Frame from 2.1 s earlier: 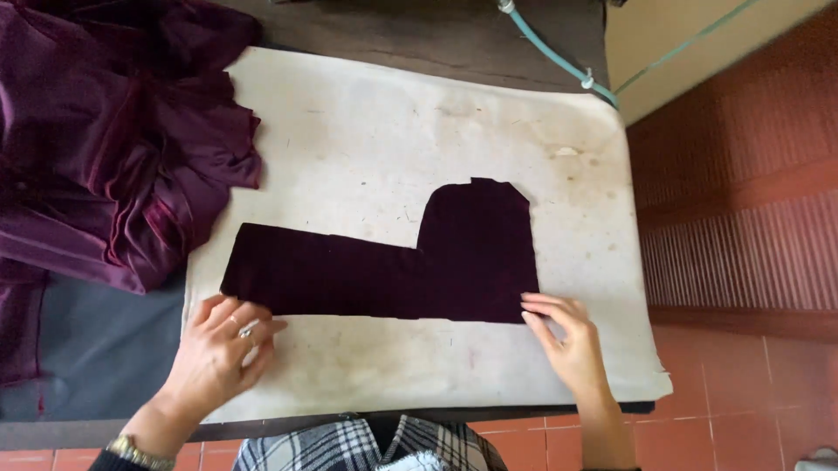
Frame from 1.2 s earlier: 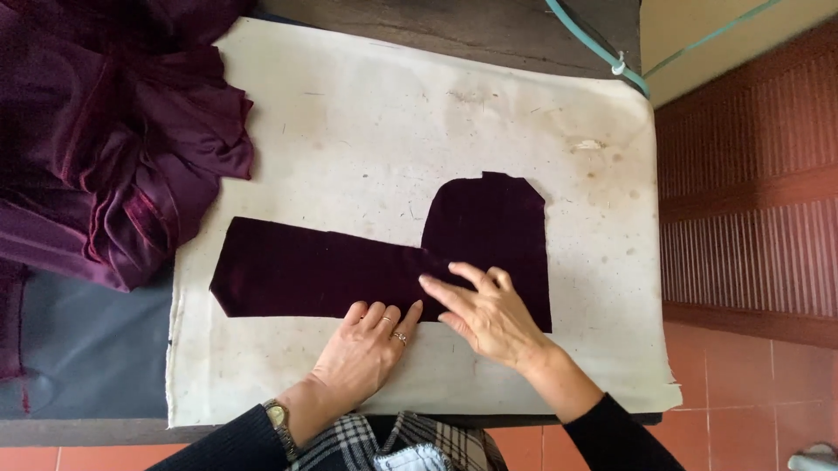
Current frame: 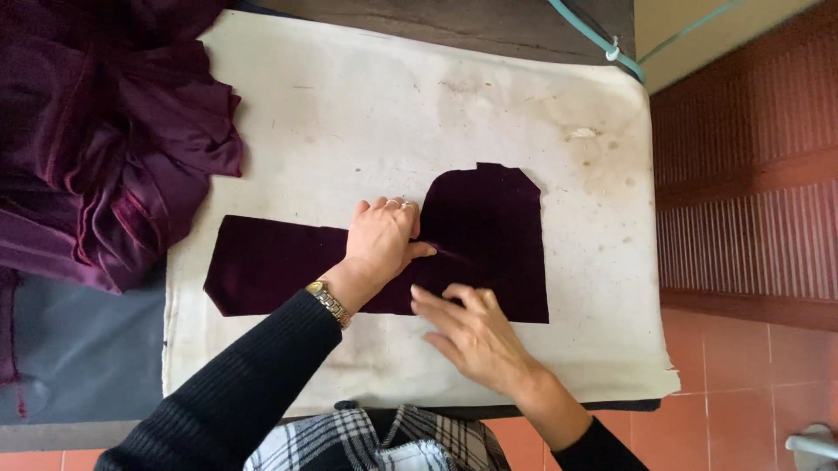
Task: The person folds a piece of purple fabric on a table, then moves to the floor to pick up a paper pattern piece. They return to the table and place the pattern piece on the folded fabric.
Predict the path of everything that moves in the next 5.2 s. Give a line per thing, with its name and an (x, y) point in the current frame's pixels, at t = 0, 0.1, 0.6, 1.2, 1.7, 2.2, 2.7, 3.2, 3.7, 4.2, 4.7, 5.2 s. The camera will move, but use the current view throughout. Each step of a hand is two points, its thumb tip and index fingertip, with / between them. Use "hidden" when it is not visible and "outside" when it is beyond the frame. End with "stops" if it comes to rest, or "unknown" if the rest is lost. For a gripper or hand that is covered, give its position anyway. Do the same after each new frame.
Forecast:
L-shaped purple fabric piece: (419, 270) (420, 269) (411, 271) (413, 273) (420, 267) (416, 255) (410, 256) (411, 256) (411, 255) (408, 250) (415, 254) (415, 251)
left hand: (433, 254)/(411, 237) (435, 253)/(410, 238) (362, 285)/(358, 269) (231, 318)/(236, 310) (227, 226)/(235, 233) (245, 213)/(242, 206) (335, 333)/(344, 315) (427, 350)/(449, 335) (416, 350)/(452, 340) (441, 293)/(432, 297) (445, 348)/(435, 339) (388, 243)/(389, 237)
right hand: (426, 334)/(413, 305) (423, 349)/(413, 324) (473, 322)/(468, 298) (547, 323)/(541, 322) (582, 239)/(574, 234) (565, 228)/(566, 224) (539, 317)/(543, 321) (549, 290)/(557, 298) (541, 307)/(540, 309) (542, 270)/(540, 271) (557, 300)/(556, 309) (549, 218)/(563, 211)

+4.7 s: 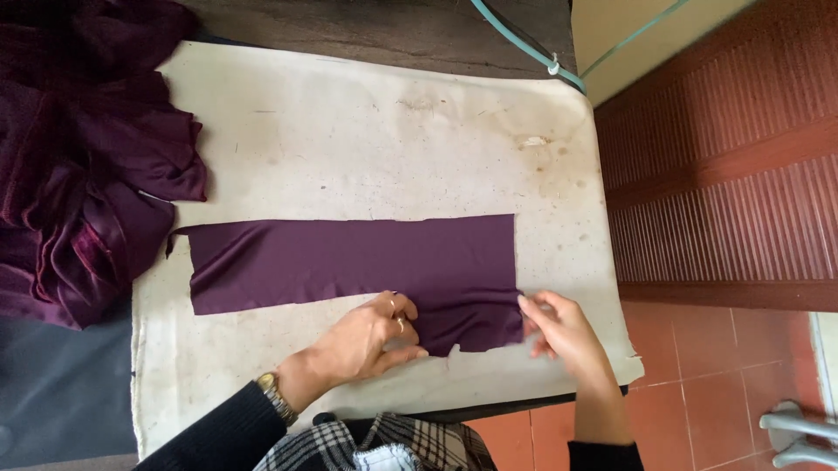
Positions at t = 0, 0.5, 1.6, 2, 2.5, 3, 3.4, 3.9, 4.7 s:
left hand: (420, 352)/(410, 344) (359, 255)/(360, 249) (454, 365)/(451, 350) (435, 371)/(445, 367) (448, 371)/(458, 348) (286, 284)/(293, 260) (395, 317)/(391, 260) (201, 240)/(185, 215) (199, 229)/(190, 223)
right hand: (522, 298)/(523, 306) (510, 222)/(523, 214) (532, 344)/(538, 351) (524, 349)/(527, 357) (533, 270)/(531, 269) (520, 233)/(528, 219) (426, 295)/(435, 252) (501, 283)/(515, 249) (484, 290)/(496, 256)

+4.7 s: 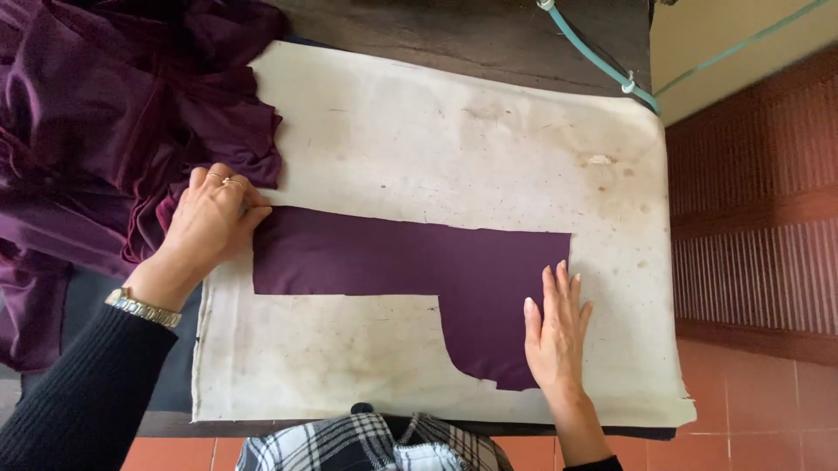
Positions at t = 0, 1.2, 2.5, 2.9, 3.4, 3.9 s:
left hand: (265, 211)/(257, 204) (305, 274)/(273, 219) outside outside outside outside
right hand: (530, 302)/(546, 270) (547, 279)/(567, 247) outside outside outside outside

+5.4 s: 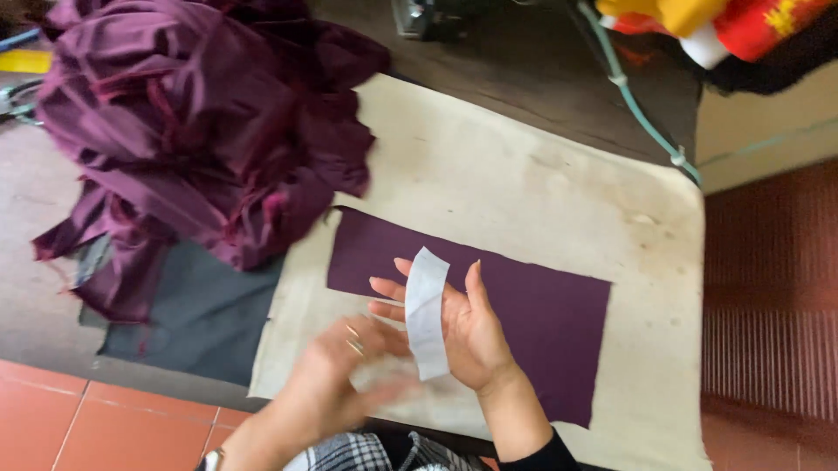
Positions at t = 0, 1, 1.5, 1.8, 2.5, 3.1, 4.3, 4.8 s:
curved white pattern strip: (423, 311) (467, 312) (459, 291) (458, 293) (486, 310) (471, 312) (515, 326) (491, 341)
left hand: (413, 379)/(396, 355) (484, 287)/(474, 287) (469, 276)/(460, 279) (465, 279)/(456, 281) (445, 276)/(448, 283) (461, 298)/(459, 257) (472, 303)/(488, 278) (484, 335)/(500, 298)
right hand: (475, 262)/(393, 263) (519, 273)/(442, 296) (468, 308)/(462, 295) (470, 305)/(464, 298) (489, 302)/(487, 303) (484, 325)/(480, 324) (529, 332)/(528, 334) (508, 358)/(504, 357)

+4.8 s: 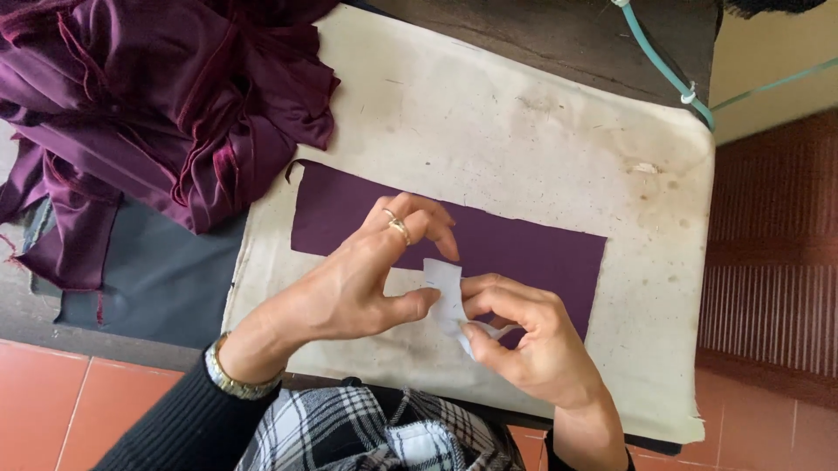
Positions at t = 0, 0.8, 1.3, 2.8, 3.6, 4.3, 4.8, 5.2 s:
curved white pattern strip: (450, 309) (450, 308) (449, 308) (449, 305) (457, 299) (454, 301) (456, 298) (461, 294)
left hand: (431, 303)/(449, 261) (428, 291)/(451, 261) (434, 292)/(454, 267) (433, 295)/(451, 273) (437, 283)/(446, 259) (443, 290)/(454, 269) (447, 291)/(452, 284) (445, 294)/(445, 287)
right hand: (464, 328)/(459, 327) (462, 325)/(456, 326) (462, 325)/(462, 331) (466, 326)/(465, 325) (469, 314)/(466, 316) (465, 317)/(465, 320) (471, 309)/(465, 310) (470, 303)/(461, 303)

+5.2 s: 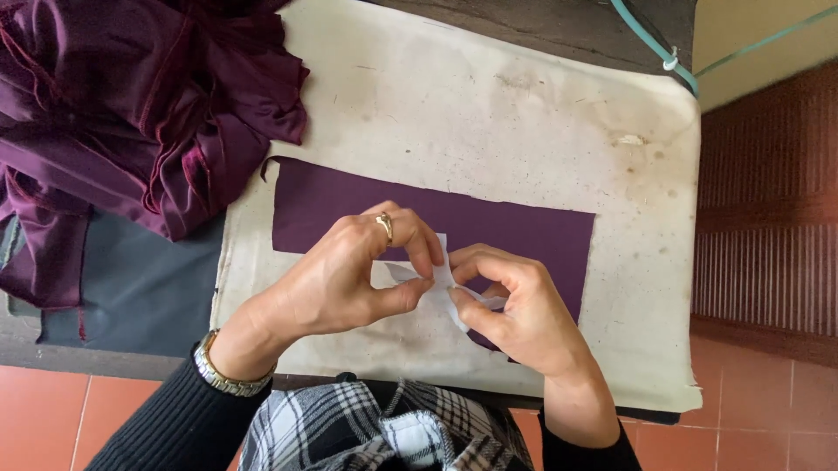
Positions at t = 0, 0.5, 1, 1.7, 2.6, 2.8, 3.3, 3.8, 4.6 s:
curved white pattern strip: (441, 285) (443, 287) (440, 283) (447, 292) (498, 297) (503, 317) (473, 273) (498, 243) (475, 244)
left hand: (423, 286)/(422, 279) (435, 290)/(451, 270) (438, 299)/(441, 280) (431, 294)/(439, 289) (484, 285)/(478, 282) (497, 292)/(488, 290) (431, 247)/(427, 252) (447, 235)/(445, 230) (420, 220)/(418, 219)
right hand: (452, 293)/(443, 294) (446, 299)/(449, 300) (445, 300)/(446, 300) (452, 306)/(428, 282) (480, 245)/(429, 258) (484, 243)/(396, 255) (552, 243)/(524, 226) (555, 250)/(571, 231) (580, 228)/(573, 233)

